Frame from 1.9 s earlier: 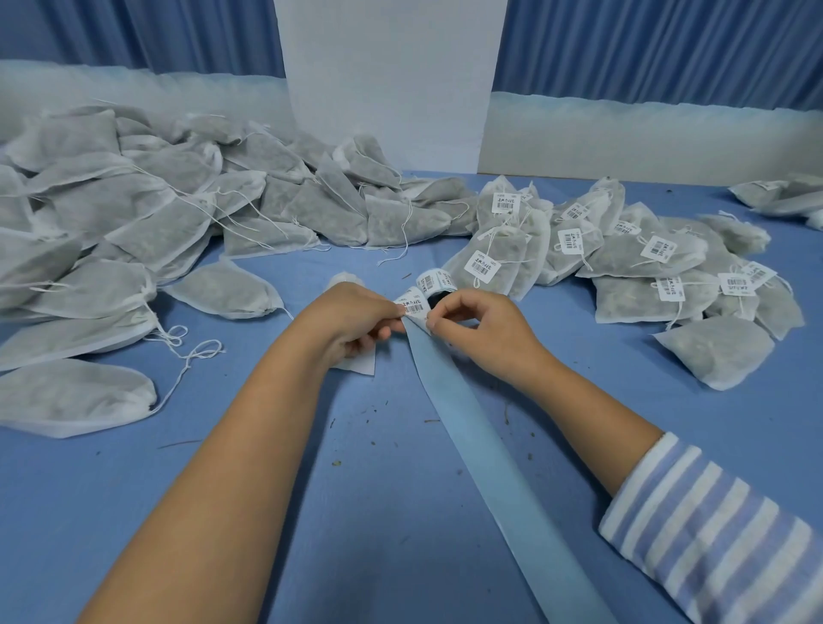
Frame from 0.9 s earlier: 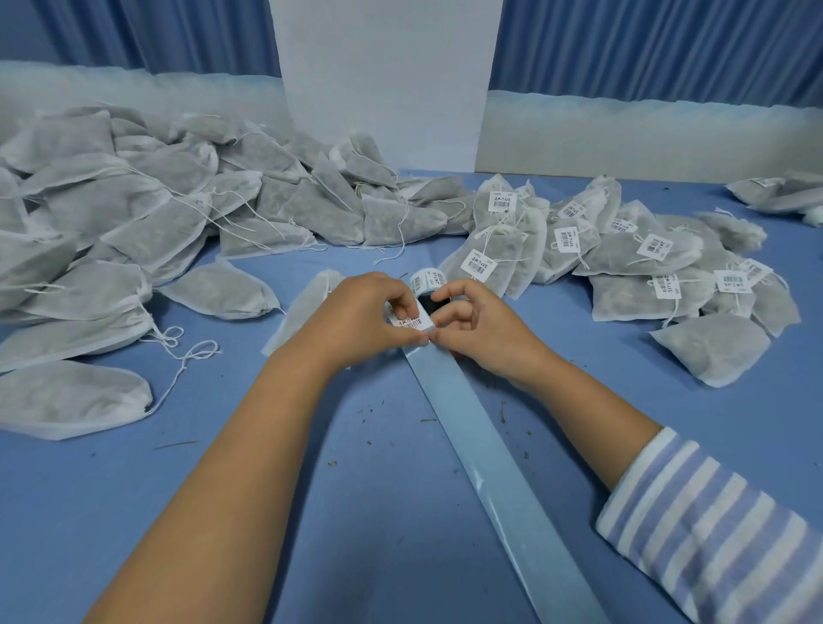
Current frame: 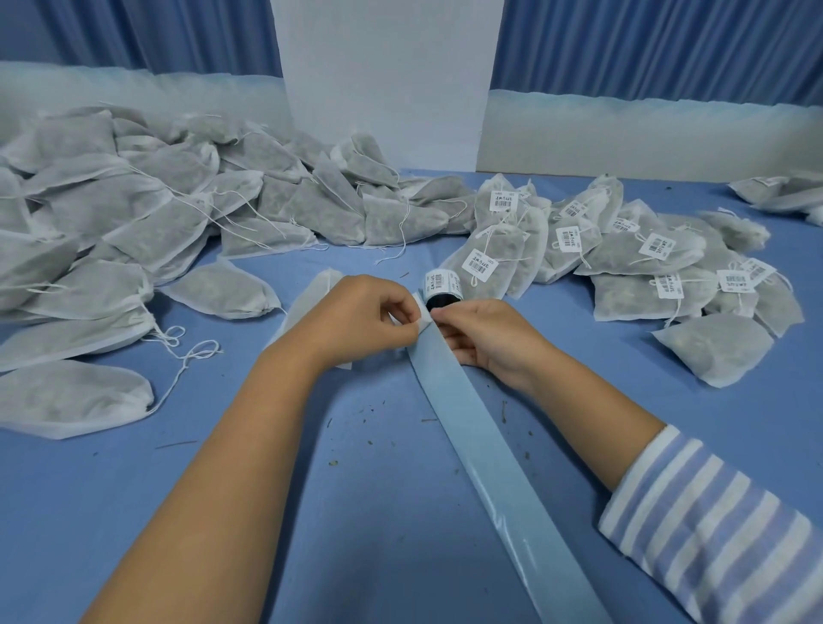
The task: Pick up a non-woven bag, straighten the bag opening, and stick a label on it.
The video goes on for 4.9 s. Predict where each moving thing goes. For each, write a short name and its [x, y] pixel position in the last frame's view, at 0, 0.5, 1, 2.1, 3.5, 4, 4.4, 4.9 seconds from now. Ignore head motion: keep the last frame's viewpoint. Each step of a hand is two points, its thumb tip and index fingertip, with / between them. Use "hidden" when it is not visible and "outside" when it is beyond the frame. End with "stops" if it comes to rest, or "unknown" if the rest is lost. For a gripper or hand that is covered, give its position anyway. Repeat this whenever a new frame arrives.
white barcode label: hidden hidden hidden hidden [433, 310] [423, 309] [411, 302] [427, 300]
left hand: [414, 330]/[417, 331] [414, 331]/[410, 336] [402, 320]/[401, 324] [410, 321]/[405, 324] [432, 313]/[435, 306] [415, 305]/[416, 312] [391, 296]/[389, 306] [413, 285]/[412, 287]
right hand: [427, 312]/[423, 324] [433, 317]/[433, 321] [435, 313]/[428, 318] [427, 361]/[428, 348] [441, 321]/[430, 314] [441, 324]/[437, 321] [447, 322]/[448, 321] [442, 302]/[438, 311]

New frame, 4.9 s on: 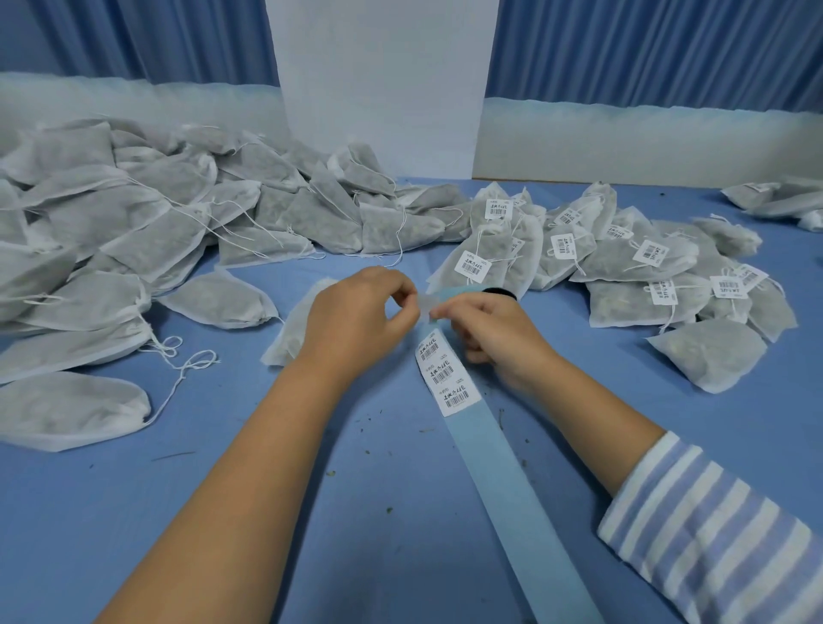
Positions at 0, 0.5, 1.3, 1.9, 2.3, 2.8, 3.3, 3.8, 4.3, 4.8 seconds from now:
white non-woven drawstring bag: [296, 325] [333, 340] [401, 292] [419, 310] [413, 314] [423, 323] [422, 313] [422, 309] [417, 292] [524, 263]
white barcode label: [423, 309] [431, 289] [451, 242] [450, 240] [443, 261] [431, 293] [425, 289] [427, 283] [415, 261] [536, 243]
left hand: [409, 294]/[409, 296] [336, 280]/[333, 275] [397, 281]/[394, 283] [420, 281]/[411, 293] [413, 303]/[403, 300] [427, 319]/[418, 303] [414, 271]/[414, 287] [414, 259]/[415, 278] [389, 246]/[407, 284] [389, 283]/[393, 292]
right hand: [438, 311]/[434, 320] [440, 299]/[443, 307] [444, 277]/[458, 258] [432, 292]/[457, 254] [450, 269]/[450, 274] [435, 294]/[440, 306] [433, 279]/[447, 286] [427, 289]/[434, 284] [428, 290]/[435, 258] [516, 270]/[532, 254]

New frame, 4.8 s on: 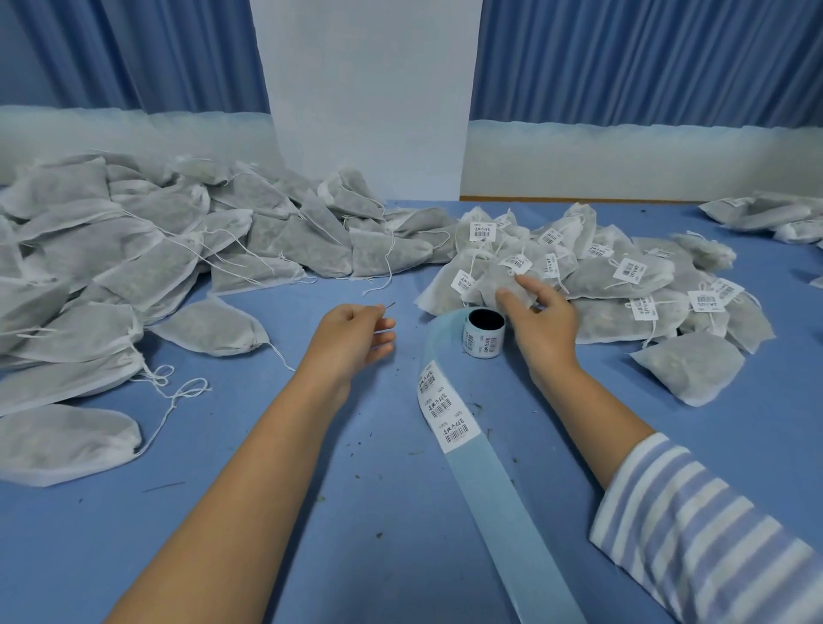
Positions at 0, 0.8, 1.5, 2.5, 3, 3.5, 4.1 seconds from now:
white non-woven drawstring bag: [505, 286] [522, 291] stops
white non-woven drawstring bag: [211, 327] [211, 327] [195, 326] [265, 329] [357, 349] [371, 360] [364, 376]
white barcode label: [517, 265] [535, 283] stops
left hand: [378, 307]/[382, 316] [397, 348]/[399, 353] [264, 347]/[273, 330] [352, 321]/[353, 328] [390, 313]/[401, 306] [406, 300]/[420, 293] [423, 329]/[433, 342]
right hand: [501, 291]/[516, 274] [510, 293]/[517, 313] [418, 326]/[432, 346] [412, 327]/[408, 319] [390, 332]/[389, 324] [420, 312]/[413, 314] [429, 306]/[433, 297]

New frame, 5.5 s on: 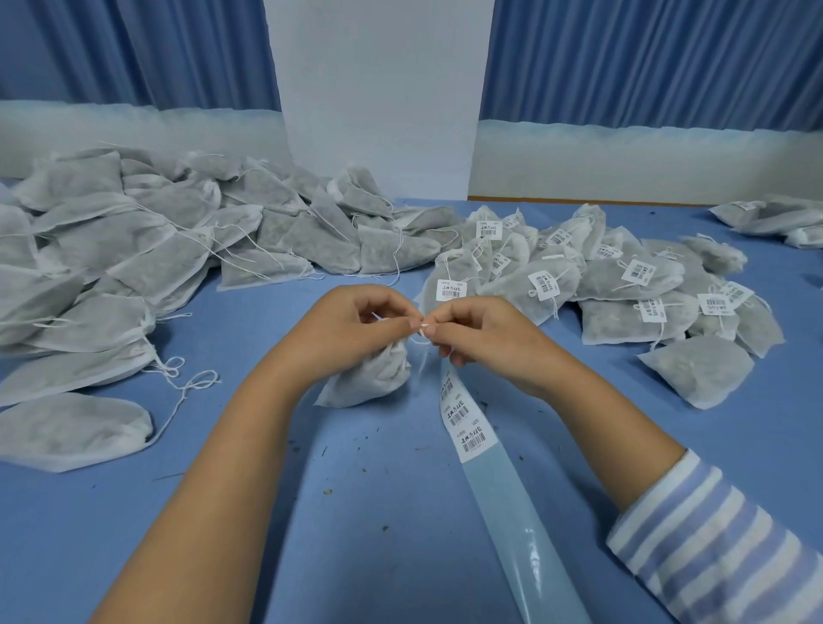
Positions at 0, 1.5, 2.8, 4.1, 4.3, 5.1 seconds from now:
white non-woven drawstring bag: [369, 373] [363, 377] [385, 337] [405, 350] [394, 354] [398, 375]
left hand: [421, 322]/[421, 325] [428, 330]/[423, 341] [368, 267]/[387, 290] [407, 316]/[424, 323] [398, 316]/[414, 320] [421, 354]/[428, 356]
right hand: [423, 331]/[419, 338] [440, 296]/[438, 300] [410, 323]/[403, 325] [457, 366]/[470, 334] [448, 367]/[467, 341] [447, 337]/[439, 327]

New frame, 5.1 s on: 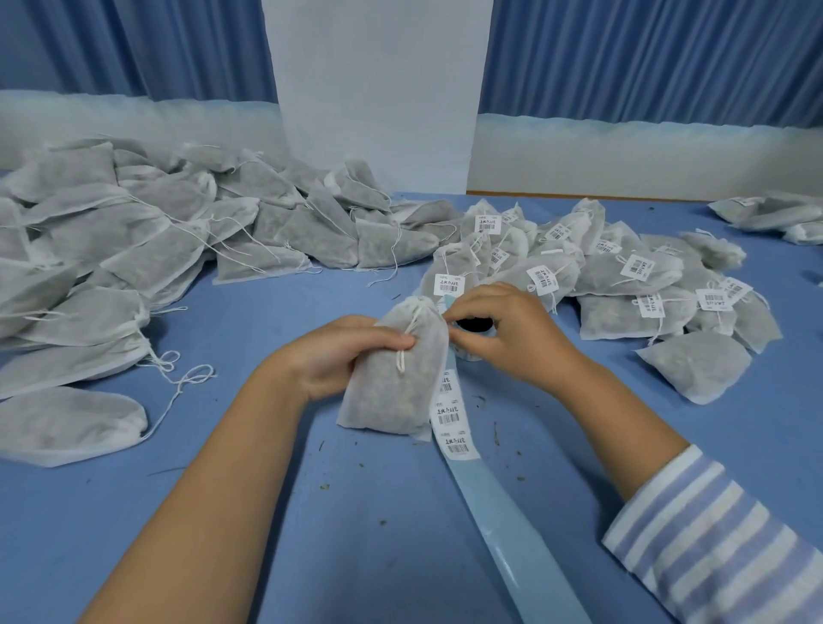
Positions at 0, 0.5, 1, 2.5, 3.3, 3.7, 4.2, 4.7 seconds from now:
label roll with blue backing strip: [472, 476] [476, 481] [477, 484] [489, 474] [488, 477] [485, 477] [488, 471] [488, 471]
white barcode label: hidden hidden hidden hidden hidden [461, 327] [466, 308] [467, 288]
left hand: [419, 348]/[426, 351] [415, 357]/[426, 364] [418, 364]/[427, 372] [422, 351]/[430, 356] [420, 337]/[432, 342] [427, 346]/[436, 346] [429, 351]/[440, 353] [424, 348]/[433, 355]
right hand: [445, 331]/[437, 321] [443, 340]/[439, 336] [450, 317]/[447, 321] [450, 326]/[444, 306] [454, 326]/[443, 322] [456, 324]/[457, 330] [468, 296]/[465, 306] [488, 279]/[480, 289]

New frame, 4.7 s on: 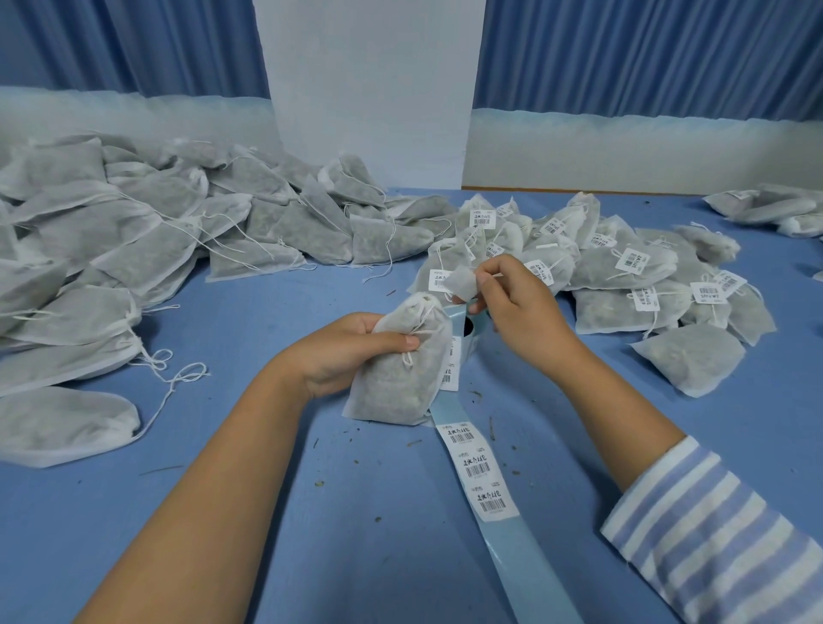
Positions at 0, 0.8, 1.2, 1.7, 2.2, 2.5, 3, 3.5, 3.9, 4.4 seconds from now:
white non-woven drawstring bag: [400, 363] [405, 324] [418, 333] [425, 330] [431, 336] [435, 336] [441, 336] [440, 329] [539, 303] [544, 295]
white barcode label: [462, 283] [429, 280] [438, 270] [417, 287] [426, 296] [428, 292] [433, 292] [431, 286] [543, 271] [556, 279]
left hand: [418, 344]/[427, 350] [401, 301]/[410, 303] [419, 327]/[427, 310] [430, 313]/[437, 296] [413, 280]/[438, 299] [416, 277]/[426, 306] [419, 291]/[435, 301] [414, 283]/[429, 295] [396, 285]/[413, 295] [374, 304]/[391, 307]
right hand: [482, 274]/[474, 284] [450, 278]/[445, 259] [451, 274]/[454, 273] [433, 285]/[431, 292] [433, 285]/[448, 283] [435, 283]/[423, 293] [439, 286]/[427, 293] [439, 283]/[435, 280] [558, 281]/[539, 278] [531, 293]/[550, 288]

